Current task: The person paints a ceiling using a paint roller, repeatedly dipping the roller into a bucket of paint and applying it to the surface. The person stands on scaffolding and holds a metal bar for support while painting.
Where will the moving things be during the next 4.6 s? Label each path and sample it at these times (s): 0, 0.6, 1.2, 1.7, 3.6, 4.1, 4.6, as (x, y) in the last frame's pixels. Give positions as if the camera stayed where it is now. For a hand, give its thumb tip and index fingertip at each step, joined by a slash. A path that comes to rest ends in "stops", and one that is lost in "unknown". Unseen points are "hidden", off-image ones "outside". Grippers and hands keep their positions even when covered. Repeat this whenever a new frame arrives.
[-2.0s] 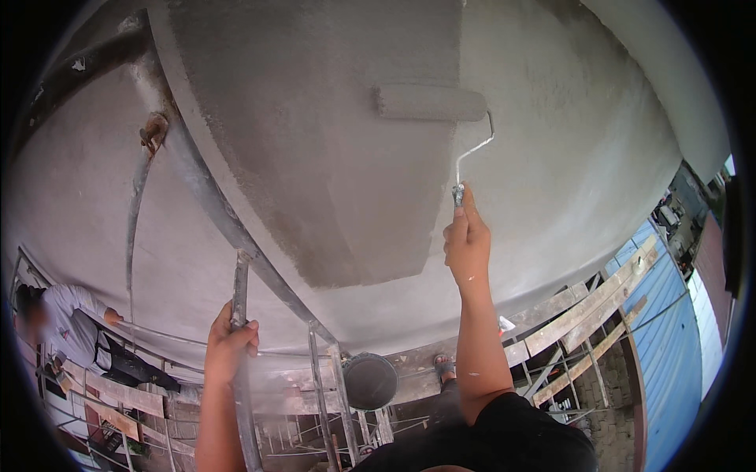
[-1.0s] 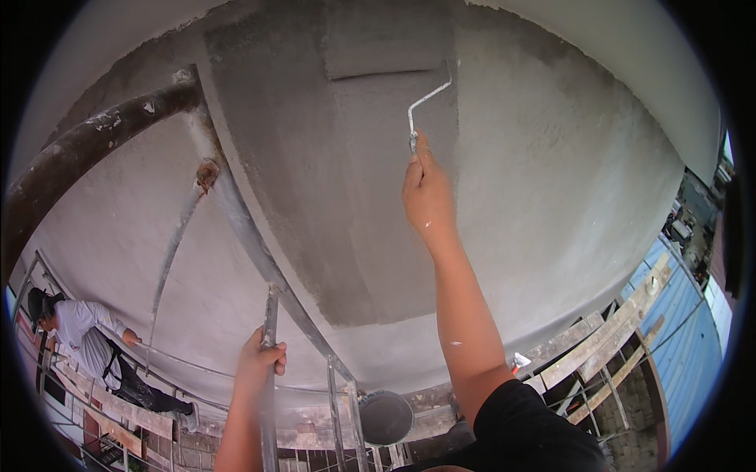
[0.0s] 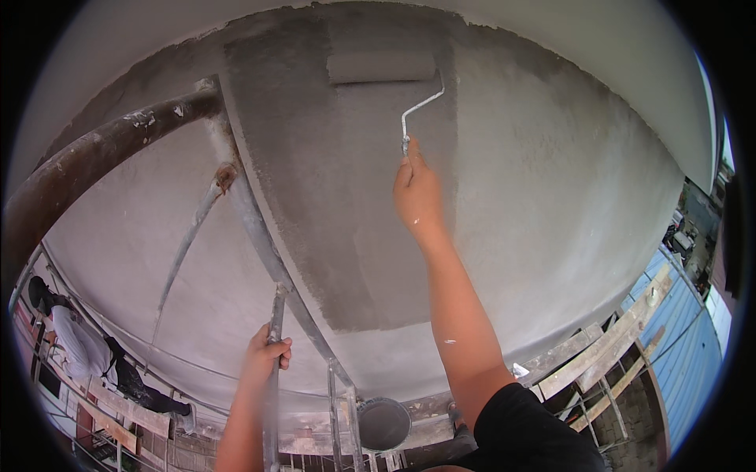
paint roller: (383, 67) (384, 180) (398, 325) (400, 287) (371, 414) (377, 418) (379, 421)
right hand: (407, 152)/(411, 132) (406, 269)/(412, 245) (412, 366)/(414, 353) (425, 343)/(423, 331) (385, 434)/(387, 434) (382, 435)/(385, 436) (397, 443)/(400, 446)

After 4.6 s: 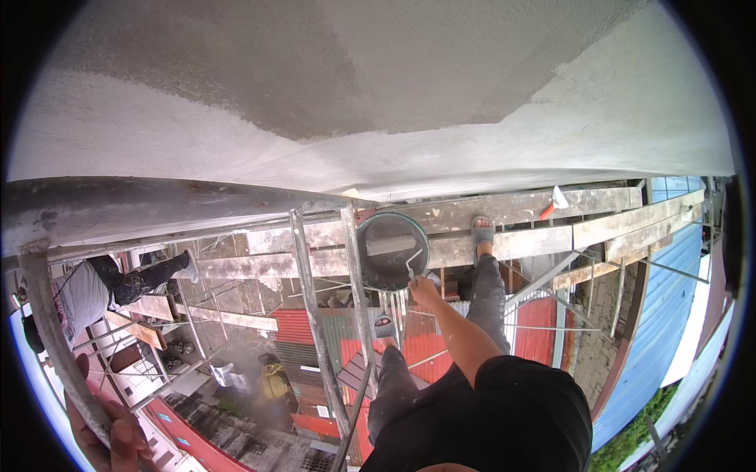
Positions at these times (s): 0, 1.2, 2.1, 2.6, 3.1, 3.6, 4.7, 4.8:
paint roller: (391, 244) hidden (345, 124) hidden hidden hidden hidden hidden
left hand: (122, 410)/(92, 361) (129, 378)/(119, 317) (125, 383)/(116, 321) (127, 377)/(118, 317) (129, 374)/(123, 326) (130, 369)/(125, 334) (128, 366)/(126, 345) (128, 368)/(126, 345)
right hand: (411, 280)/(414, 282) (271, 165)/(268, 92) (377, 223)/(369, 214) unknown

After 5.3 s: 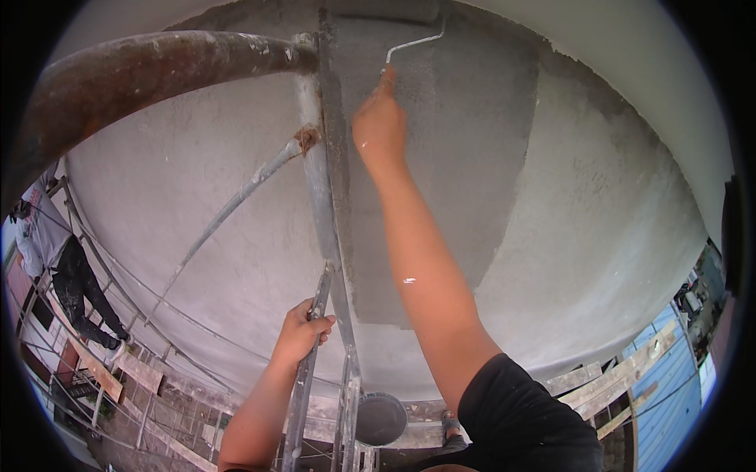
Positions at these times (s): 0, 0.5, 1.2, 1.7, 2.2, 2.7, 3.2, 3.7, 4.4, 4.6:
paint roller: (387, 11) (379, 194) (380, 312) (382, 311) (398, 142) (420, 37) (428, 45) (434, 22) (426, 75) (416, 160)
right hand: (376, 108)/(395, 81) (379, 283)/(392, 255) (378, 365)/(387, 349) (385, 360)/(391, 345) (399, 240)/(410, 211) (421, 129)/(430, 103) (425, 142)/(439, 117) (430, 108)/(441, 86) (432, 172)/(440, 145) (421, 255)/(430, 229)

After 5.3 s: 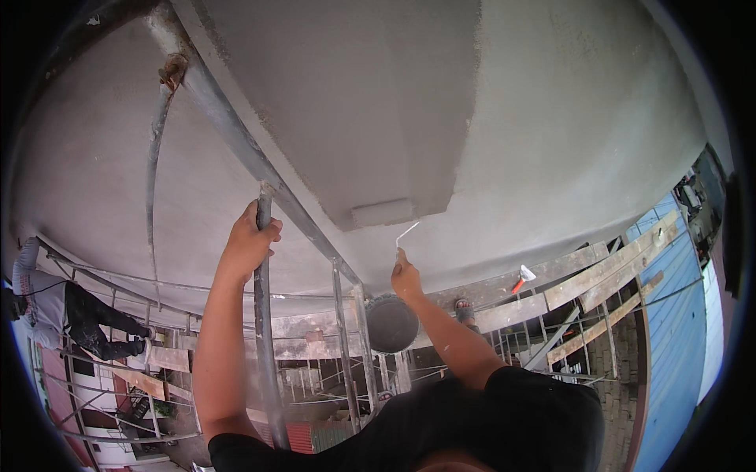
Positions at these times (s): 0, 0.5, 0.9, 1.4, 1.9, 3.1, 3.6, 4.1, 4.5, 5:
paint roller: (383, 212) (383, 198) (357, 88) (347, 45) (342, 31) (344, 168) (359, 220) (386, 225) (390, 209) (393, 214)
left hand: (278, 225)/(272, 213) (279, 196)/(274, 197) (279, 194)/(271, 195) (281, 194)/(272, 193) (281, 195)/(273, 192) (281, 195)/(273, 198) (279, 194)/(271, 199) stops
right hand: (397, 264)/(400, 246) (405, 253)/(404, 235) (390, 186)/(391, 156) (381, 151)/(386, 118) (374, 144)/(381, 109) (360, 238)/(355, 239) (367, 265)/(363, 274) (392, 262)/(389, 265) (409, 252)/(401, 254) (410, 254)/(404, 260)

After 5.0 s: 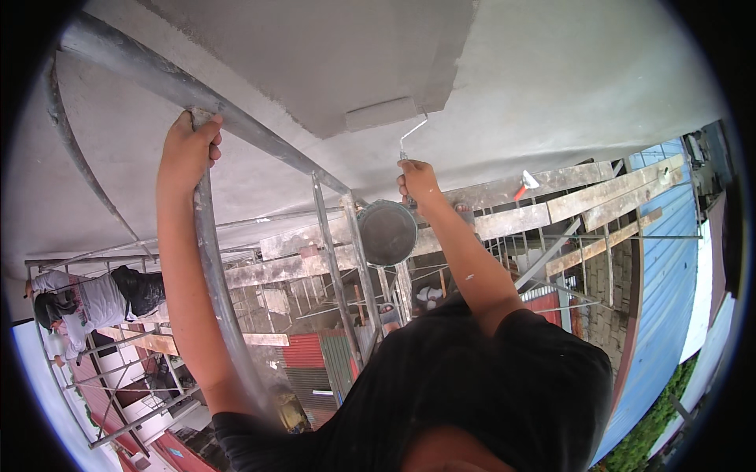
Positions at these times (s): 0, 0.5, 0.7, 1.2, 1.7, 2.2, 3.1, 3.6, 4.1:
paint roller: (380, 114) (393, 116) (386, 84) outside hidden outside (413, 107) outside hidden
right hand: (404, 161)/(396, 168) (414, 157)/(409, 162) (418, 143)/(409, 153) outside unknown

